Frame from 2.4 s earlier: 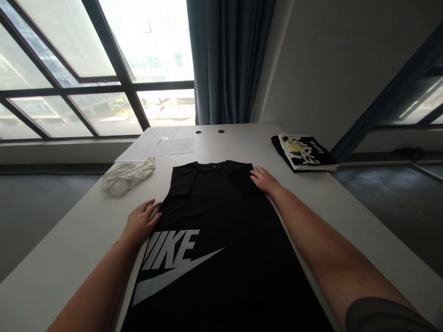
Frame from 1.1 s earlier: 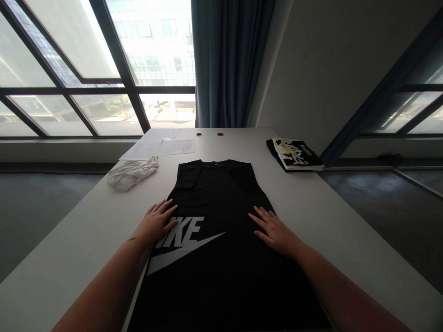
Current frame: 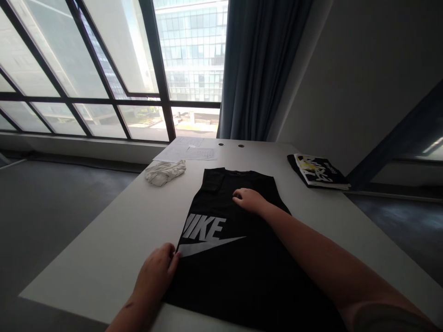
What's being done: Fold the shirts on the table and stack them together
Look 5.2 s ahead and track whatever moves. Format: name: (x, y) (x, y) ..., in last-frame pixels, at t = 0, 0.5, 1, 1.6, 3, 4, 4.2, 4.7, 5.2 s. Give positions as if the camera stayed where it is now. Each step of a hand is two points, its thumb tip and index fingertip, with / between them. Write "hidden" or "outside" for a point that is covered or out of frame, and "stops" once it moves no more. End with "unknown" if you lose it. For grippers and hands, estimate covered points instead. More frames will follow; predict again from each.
black Nike T-shirt: (239, 238) (228, 238) (226, 231) (242, 229) (245, 229) (240, 223) (230, 226) (230, 226) (233, 221)
left hand: (175, 253)/(174, 256) (175, 259)/(177, 255) (167, 261)/(169, 262) (225, 262)/(227, 256) (236, 263)/(242, 250) (265, 282)/(269, 283) (235, 286)/(242, 287) (237, 311)/(241, 288) (233, 271)/(239, 267)
right hand: (234, 198)/(233, 197) (201, 179)/(203, 172) (204, 168)/(205, 169) (230, 177)/(230, 174) (264, 177)/(261, 177) unknown

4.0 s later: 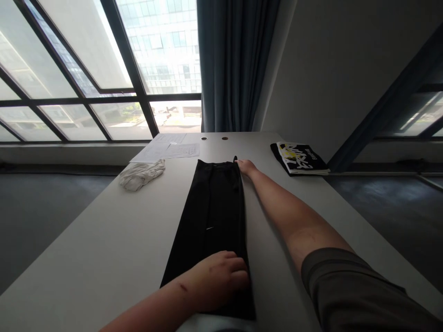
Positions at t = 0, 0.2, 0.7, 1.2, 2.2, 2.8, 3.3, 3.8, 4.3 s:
black Nike T-shirt: (213, 226) (208, 227) (208, 228) (207, 224) (211, 233) (214, 215) (211, 213) (212, 214) (211, 208)
left hand: (236, 288)/(240, 290) (206, 296)/(213, 296) (208, 323)/(214, 296) (205, 279)/(212, 274) (169, 291)/(183, 286) (185, 235)/(185, 222) (183, 231)/(184, 222) (189, 253)/(192, 234) (192, 228)/(192, 227)

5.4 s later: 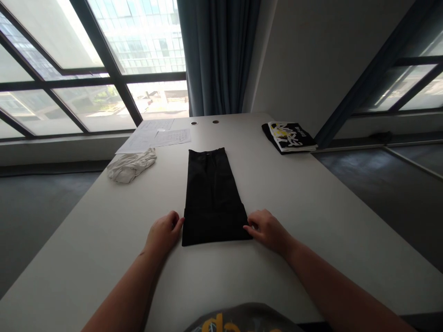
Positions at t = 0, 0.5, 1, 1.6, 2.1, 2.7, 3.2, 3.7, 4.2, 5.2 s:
black Nike T-shirt: (213, 196) (213, 198) (219, 218) (222, 225) (221, 221) (223, 230) stops
left hand: (181, 219)/(178, 223) (183, 236)/(184, 231) (186, 265)/(187, 265) (193, 195)/(193, 192) (199, 169)/(198, 163) (191, 193)/(195, 185) (189, 194)/(190, 192) (193, 181)/(192, 177) (194, 189)/(192, 182) (206, 188)/(200, 177)
right hand: (246, 226)/(251, 229) (248, 234)/(245, 231) (260, 263)/(257, 262) (244, 201)/(241, 198) (228, 166)/(226, 160) (245, 184)/(242, 172) (247, 196)/(242, 194) (237, 176)/(237, 177) (241, 186)/(241, 185) (226, 187)/(226, 177)

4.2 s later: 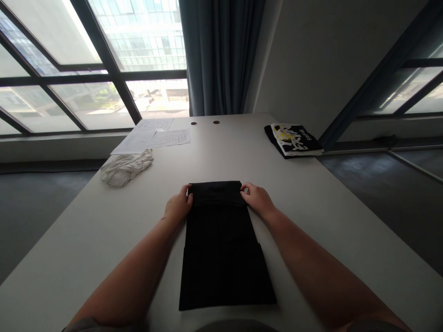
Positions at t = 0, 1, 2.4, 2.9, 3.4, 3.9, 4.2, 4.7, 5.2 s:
black Nike T-shirt: (221, 240) (222, 239) (221, 240) (221, 236) (234, 251) (229, 229) (228, 227) (230, 233) (223, 234)
left hand: (191, 194)/(190, 187) (204, 194)/(199, 182) (183, 294)/(201, 282) (182, 277)/(193, 261) (187, 277)/(192, 269) (199, 204)/(198, 204) (203, 203)/(207, 200) (219, 210)/(220, 203) (217, 210)/(214, 208)
right hand: (242, 192)/(241, 191) (225, 193)/(225, 181) (265, 294)/(248, 282) (264, 281)/(247, 270) (283, 280)/(275, 279) (254, 207)/(255, 211) (254, 207)/(249, 198) (247, 201)/(240, 201) (237, 202)/(238, 203)

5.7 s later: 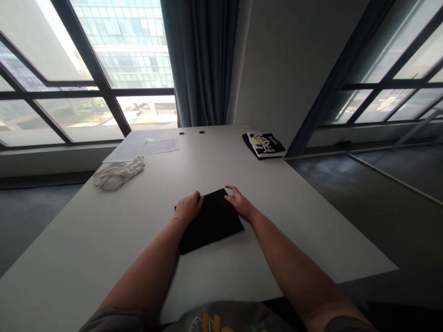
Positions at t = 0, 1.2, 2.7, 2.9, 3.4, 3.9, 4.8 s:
black Nike T-shirt: (211, 220) (213, 233) (215, 222) (220, 210) (212, 197) (211, 198) (213, 194)
left hand: (203, 198)/(199, 200) (202, 196)/(204, 196) (204, 223)/(209, 213) (207, 232)/(214, 217) (202, 219)/(204, 212) (199, 220)/(200, 220) (198, 212)/(197, 207)
right hand: (225, 197)/(224, 187) (223, 199)/(221, 198) (224, 194)/(224, 194) (226, 185)/(227, 184) (214, 226)/(213, 226) (219, 218)/(218, 223) (217, 220)/(212, 211)

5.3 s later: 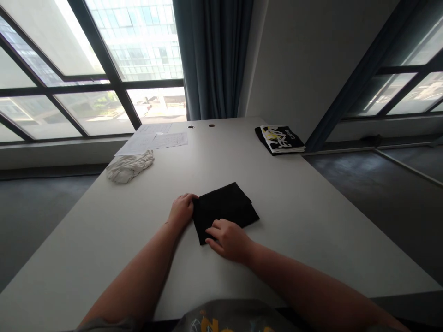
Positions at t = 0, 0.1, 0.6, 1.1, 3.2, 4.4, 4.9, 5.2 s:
black Nike T-shirt: (224, 209) (223, 208) (212, 228) (211, 244) (281, 134) stops
crumpled white shirt: (129, 167) (129, 167) (129, 167) (129, 167) (129, 167) (129, 166) (138, 168) (203, 179)
left hand: (191, 202)/(199, 200) (195, 202)/(199, 200) (199, 202)/(194, 205) (209, 211)/(207, 210) (196, 198)/(198, 200) (156, 173)/(152, 165) (149, 172)/(142, 172) (199, 190)/(201, 186)
right hand: (207, 238)/(207, 230) (211, 230)/(210, 225) (226, 209)/(225, 192) (222, 214)/(216, 195) (289, 138)/(293, 133) (238, 201)/(233, 190) (208, 224)/(209, 204) (223, 208)/(217, 193)

